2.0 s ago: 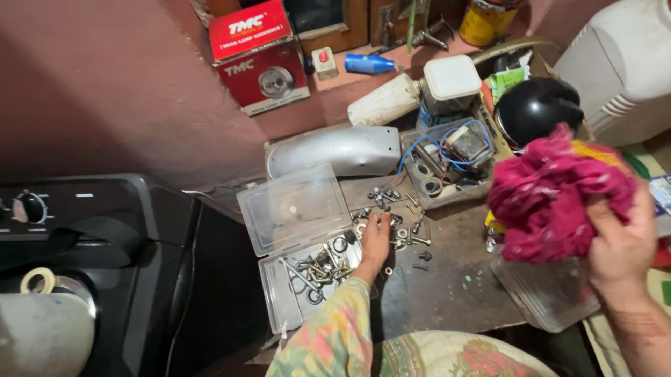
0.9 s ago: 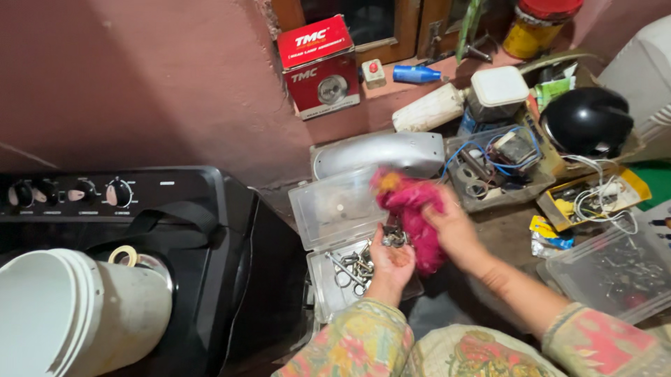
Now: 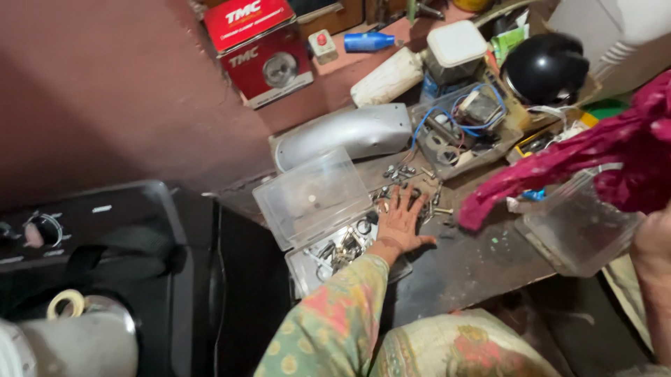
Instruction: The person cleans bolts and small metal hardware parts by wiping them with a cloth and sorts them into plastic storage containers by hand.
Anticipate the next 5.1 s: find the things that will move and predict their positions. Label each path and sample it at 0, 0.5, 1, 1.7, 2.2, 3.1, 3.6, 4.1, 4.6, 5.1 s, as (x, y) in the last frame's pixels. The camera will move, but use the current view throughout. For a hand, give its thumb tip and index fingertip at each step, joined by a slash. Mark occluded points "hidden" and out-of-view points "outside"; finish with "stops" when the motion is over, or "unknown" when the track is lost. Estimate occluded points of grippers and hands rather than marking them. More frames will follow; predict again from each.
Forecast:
pink patterned cloth: (619, 152) (587, 154) (475, 178) (378, 216) (517, 150) (594, 167) (540, 160) (412, 201) (384, 215) (425, 204)
left hand: (436, 238)/(423, 191) (423, 215)/(425, 208) (399, 188)/(411, 187) (367, 210)/(376, 193) (336, 236)/(343, 236) (453, 210)/(432, 171) (425, 200)/(426, 192) (401, 190)/(414, 184) (379, 189)/(394, 178) (352, 212)/(366, 205)
right hand: (628, 179)/(642, 160) (602, 166)/(631, 150) (488, 189)/(500, 160) (387, 248)/(371, 227) (557, 142)/(575, 117) (636, 156)/(646, 140) (576, 151)/(592, 139) (420, 232)/(413, 203) (404, 253)/(392, 225) (455, 182)/(464, 155)

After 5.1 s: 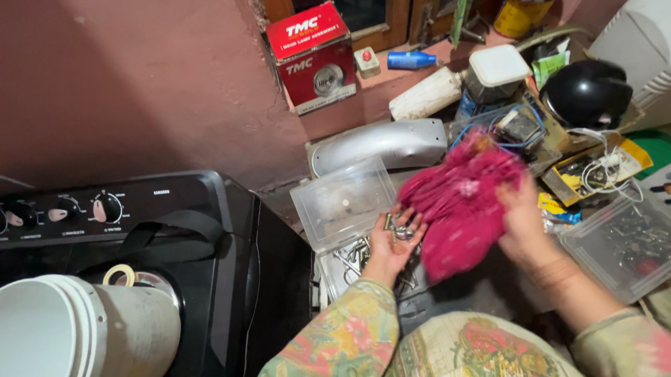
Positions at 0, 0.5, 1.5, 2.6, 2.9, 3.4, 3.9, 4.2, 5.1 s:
pink patterned cloth: (464, 204) (595, 191) (526, 244) (459, 207) (466, 229) (597, 171) (662, 177) (638, 222) (400, 220)
handful of bolts and washers: hidden hidden (447, 229) (442, 229) (440, 229) (377, 251) hidden hidden hidden
left hand: (385, 213)/(399, 207) (401, 246)/(380, 235) (443, 238)/(447, 226) (436, 202)/(461, 190) (425, 209)/(450, 216) (363, 239)/(368, 233) (444, 227)/(442, 219) (502, 181)/(525, 195) (394, 204)/(371, 186)
right hand: (496, 184)/(505, 159) (628, 170)/(646, 156) (528, 240)/(529, 227) (449, 236)/(441, 209) (480, 194)/(473, 185) (667, 129)/(658, 118) outside outside/(658, 163) (518, 191)/(505, 187)

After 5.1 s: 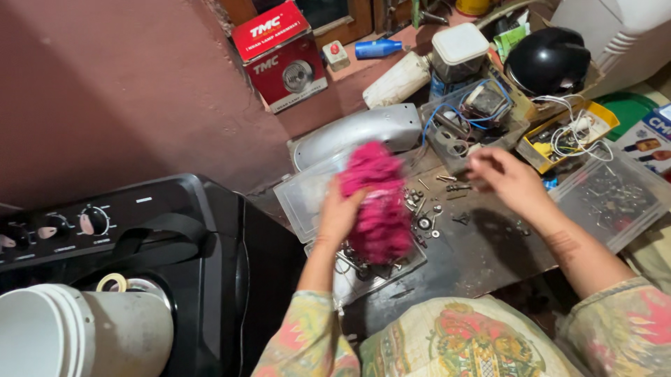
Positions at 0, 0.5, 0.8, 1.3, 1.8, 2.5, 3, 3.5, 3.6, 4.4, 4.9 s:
pink patterned cloth: (377, 204) (315, 231) (324, 227) (324, 227) (322, 223) (377, 205) (402, 208) (402, 206) (396, 209) (414, 210) (393, 214)
handful of bolts and washers: hidden hidden hidden (405, 198) (399, 200) (442, 166) (439, 173) (427, 189) (424, 187) (425, 194) (403, 210)
left hand: (366, 188)/(346, 174) (372, 217)/(364, 208) (389, 234)/(385, 229) (362, 226)/(360, 222) (336, 248)/(306, 242) (344, 206)/(344, 187) (407, 186)/(420, 172) (384, 183)/(421, 165) (384, 183)/(417, 169) (397, 185)/(410, 175) (407, 190)/(424, 183)
right hand: (479, 165)/(470, 164) (510, 240)/(514, 227) (452, 223)/(451, 210) (403, 227)/(388, 193) (398, 212)/(392, 196) (433, 150)/(427, 156) (432, 156)/(423, 157) (423, 191)/(416, 175) (425, 193)/(417, 175) (450, 174)/(443, 174) (415, 194)/(421, 195)

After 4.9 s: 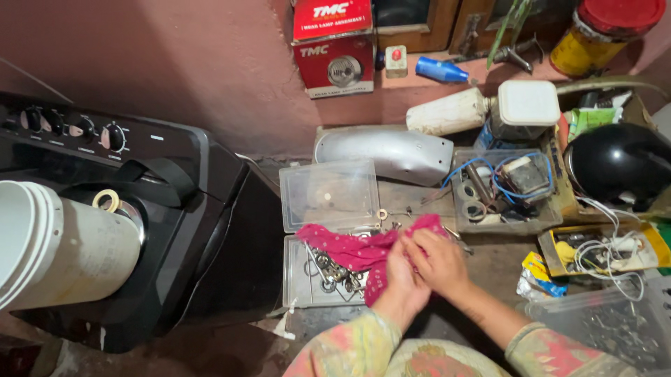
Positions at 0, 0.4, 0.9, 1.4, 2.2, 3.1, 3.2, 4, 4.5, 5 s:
pink patterned cloth: (380, 251) (379, 258) (381, 257) (358, 248) (416, 192) (391, 273) (385, 264) (396, 256) (389, 267) (401, 287)
handful of bolts and washers: (393, 251) (372, 254) (349, 258) (338, 277) (357, 251) hidden hidden hidden hidden hidden
left hand: (405, 234)/(425, 235) (404, 238)/(426, 243) (339, 243)/(357, 244) (333, 254)/(329, 250) (368, 262)/(370, 244) (356, 215)/(375, 222) (364, 219)/(382, 230) (375, 213)/(381, 213) (389, 217)/(392, 219) (402, 294)/(408, 282)
right hand: (407, 244)/(414, 247) (421, 213)/(428, 226) (381, 197)/(376, 215) (372, 165)/(369, 184) (485, 33)/(460, 48) (429, 238)/(432, 226) (393, 262)/(394, 234) (437, 277)/(433, 260) (401, 246)/(402, 237) (373, 240)/(380, 225)

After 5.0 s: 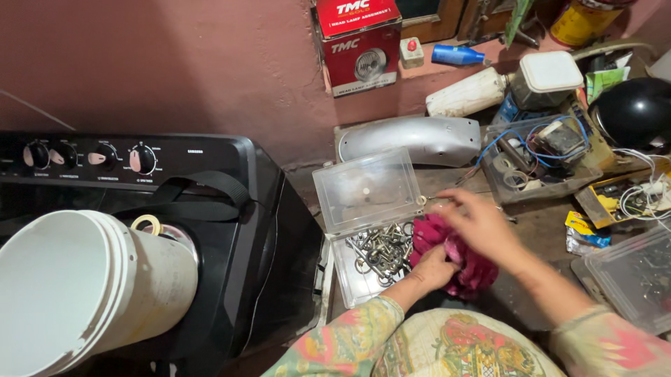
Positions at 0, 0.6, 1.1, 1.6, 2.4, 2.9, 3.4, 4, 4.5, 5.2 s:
pink patterned cloth: (456, 257) (531, 165) (641, 277) (540, 253) (472, 220) (473, 221) (500, 249) (494, 242) (552, 236) (558, 233)
left hand: (457, 264)/(459, 252) (500, 122)/(498, 107) (466, 255)/(464, 246) (450, 241)/(448, 233) (439, 254)/(426, 248) (439, 248)/(427, 246) (433, 238)/(433, 229) (435, 246)/(432, 232) (447, 248)/(444, 231) (449, 237)/(449, 223)
right hand: (440, 210)/(440, 196) (540, 215)/(535, 189) (628, 235)/(658, 236) (528, 238)/(532, 214) (472, 213)/(457, 196) (470, 218)/(452, 213) (478, 239)/(475, 222) (490, 233)/(487, 215) (548, 239)/(536, 217) (474, 256)/(457, 221)

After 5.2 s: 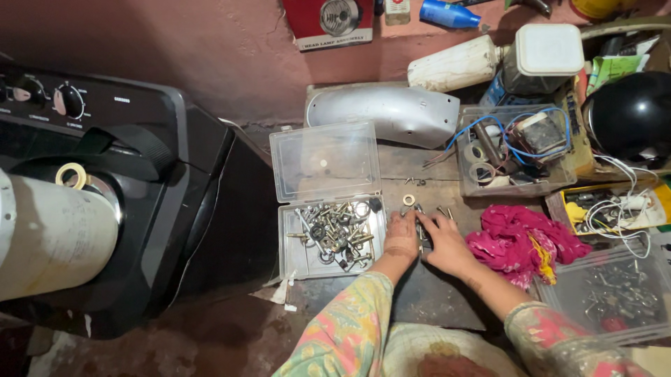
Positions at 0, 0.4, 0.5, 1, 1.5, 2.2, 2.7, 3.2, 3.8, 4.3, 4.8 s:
handful of bolts and washers: (420, 228) (411, 223) (392, 223) hidden hidden hidden hidden hidden hidden hidden hidden
left hand: (411, 226)/(415, 211) (413, 232)/(405, 217) (396, 231)/(388, 217) (316, 222)/(295, 204) (279, 246)/(270, 231) (327, 232)/(330, 219) (347, 204)/(352, 194) (378, 172)/(377, 174) (348, 217)/(346, 209) (364, 191)/(363, 186) (377, 171)/(377, 172)
right hand: (427, 253)/(418, 213) (413, 233)/(410, 213) (398, 234)/(395, 213) (406, 203)/(413, 170) (409, 211)/(406, 200) (386, 202)/(381, 189) (387, 231)/(385, 220) (413, 226)/(413, 216) (392, 229)/(391, 222) (389, 229)/(388, 222) (373, 217)/(371, 210)

